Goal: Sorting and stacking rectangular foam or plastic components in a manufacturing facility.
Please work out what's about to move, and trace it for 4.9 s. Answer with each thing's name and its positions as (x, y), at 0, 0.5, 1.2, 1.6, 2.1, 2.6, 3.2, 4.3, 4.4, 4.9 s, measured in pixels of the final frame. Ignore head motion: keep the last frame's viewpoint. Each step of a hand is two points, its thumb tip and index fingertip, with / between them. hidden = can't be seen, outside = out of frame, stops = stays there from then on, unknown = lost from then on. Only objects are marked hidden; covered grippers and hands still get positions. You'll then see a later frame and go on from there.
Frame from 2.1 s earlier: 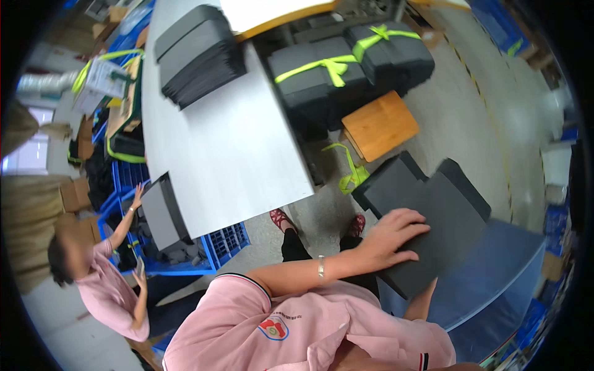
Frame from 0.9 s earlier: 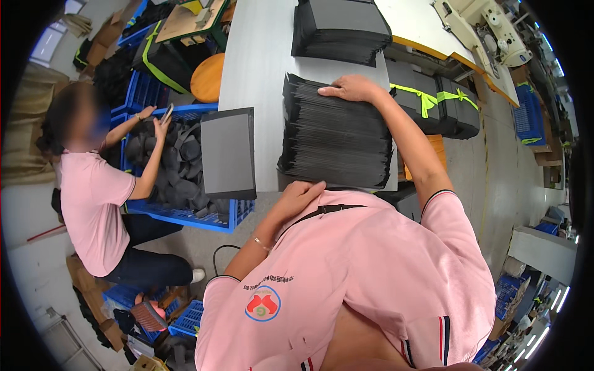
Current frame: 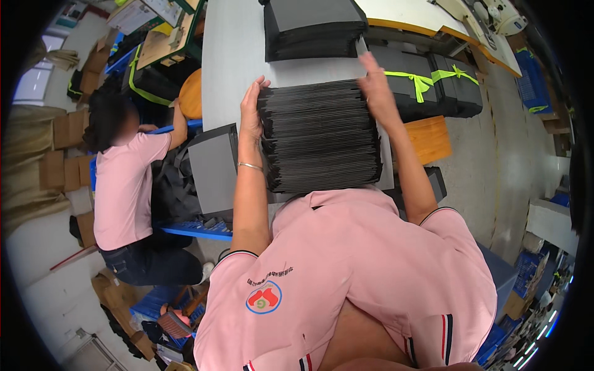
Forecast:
left hand: (257, 83)/(263, 77) (280, 86)/(254, 74) (334, 99)/(321, 75) (348, 116)/(329, 78) unknown
right hand: (357, 79)/(360, 57) (382, 79)/(376, 69) (322, 172)/(326, 134) (392, 174)/(405, 154) (377, 191)/(381, 178) (375, 196)/(378, 183) (366, 200)/(369, 180) (367, 199)/(369, 191) (367, 199)/(370, 190) (362, 197)/(365, 172)

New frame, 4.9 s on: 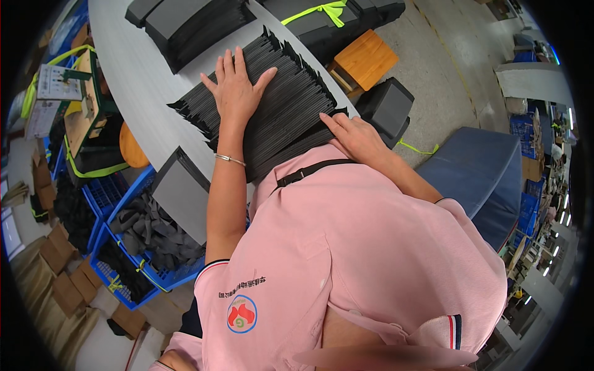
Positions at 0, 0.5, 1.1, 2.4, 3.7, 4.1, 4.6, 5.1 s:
right hand: (334, 142)/(323, 117) (335, 140)/(330, 126) (333, 140)/(327, 122) (333, 141)/(324, 121) (328, 141)/(317, 105) (327, 140)/(318, 107) (328, 139)/(321, 111) (328, 139)/(319, 106)

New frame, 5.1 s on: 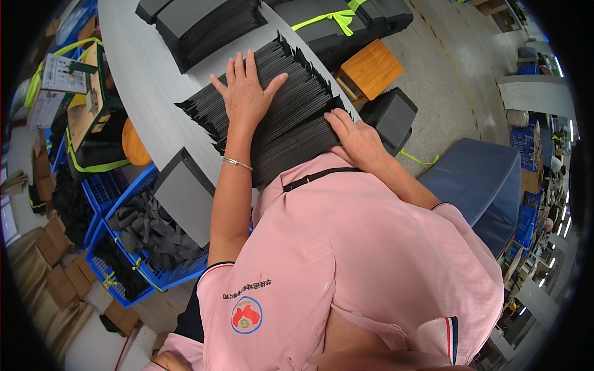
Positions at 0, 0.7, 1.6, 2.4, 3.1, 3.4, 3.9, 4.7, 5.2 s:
right hand: (334, 148)/(327, 115) (333, 147)/(327, 114) (316, 140)/(321, 100) (317, 132)/(327, 109) (312, 127)/(318, 93) (313, 126)/(321, 98) (314, 123)/(323, 105) (307, 121)/(315, 94) (307, 120)/(319, 101)

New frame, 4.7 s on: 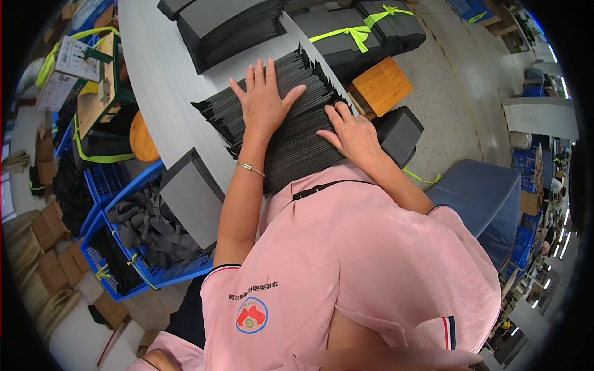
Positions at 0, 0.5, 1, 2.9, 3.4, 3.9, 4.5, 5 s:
right hand: (320, 133)/(330, 108) (319, 132)/(332, 114) (314, 128)/(320, 100) (308, 125)/(319, 97) (310, 123)/(321, 100) (310, 123)/(321, 99) (304, 121)/(316, 86) (305, 120)/(316, 91)

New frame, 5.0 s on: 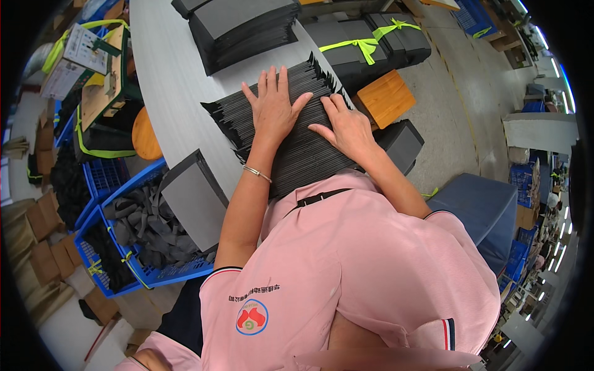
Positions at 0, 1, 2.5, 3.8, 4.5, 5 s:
thick stack of dark gray panels: (291, 126) (290, 127) (295, 143) (290, 143) (301, 140) (291, 123)
thin stack of dark gray panels: hidden hidden (263, 90) (196, 211) stops
right hand: (313, 128)/(325, 101) (310, 125)/(323, 92) (311, 120)/(322, 92) (311, 116)/(320, 88) (372, 152)/(369, 144) (324, 150)/(329, 153)

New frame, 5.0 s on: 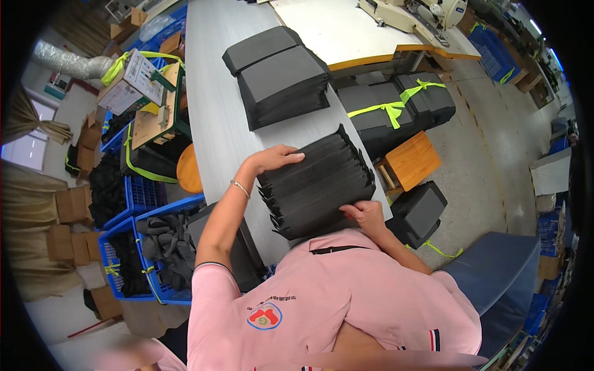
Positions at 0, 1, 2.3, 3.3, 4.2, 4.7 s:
thick stack of dark gray panels: (316, 184) (304, 137) (256, 36) (269, 42) stops
stack of gray panels with black edges: (283, 85) (283, 85) (250, 11) (261, 12) hidden hidden
stack of gray panels with black edges: (260, 47) (260, 47) (238, 1) outside hidden hidden
left hand: (305, 156)/(304, 161) (247, 142)/(251, 144) (248, 159)/(231, 158) (234, 148)/(220, 150) (419, 213)/(409, 194) (419, 216)/(408, 197)
right hand: (341, 210)/(346, 213) (305, 169)/(305, 133) (255, 49)/(253, 27) (395, 220)/(409, 211) (415, 219)/(406, 221) (423, 217)/(413, 214)

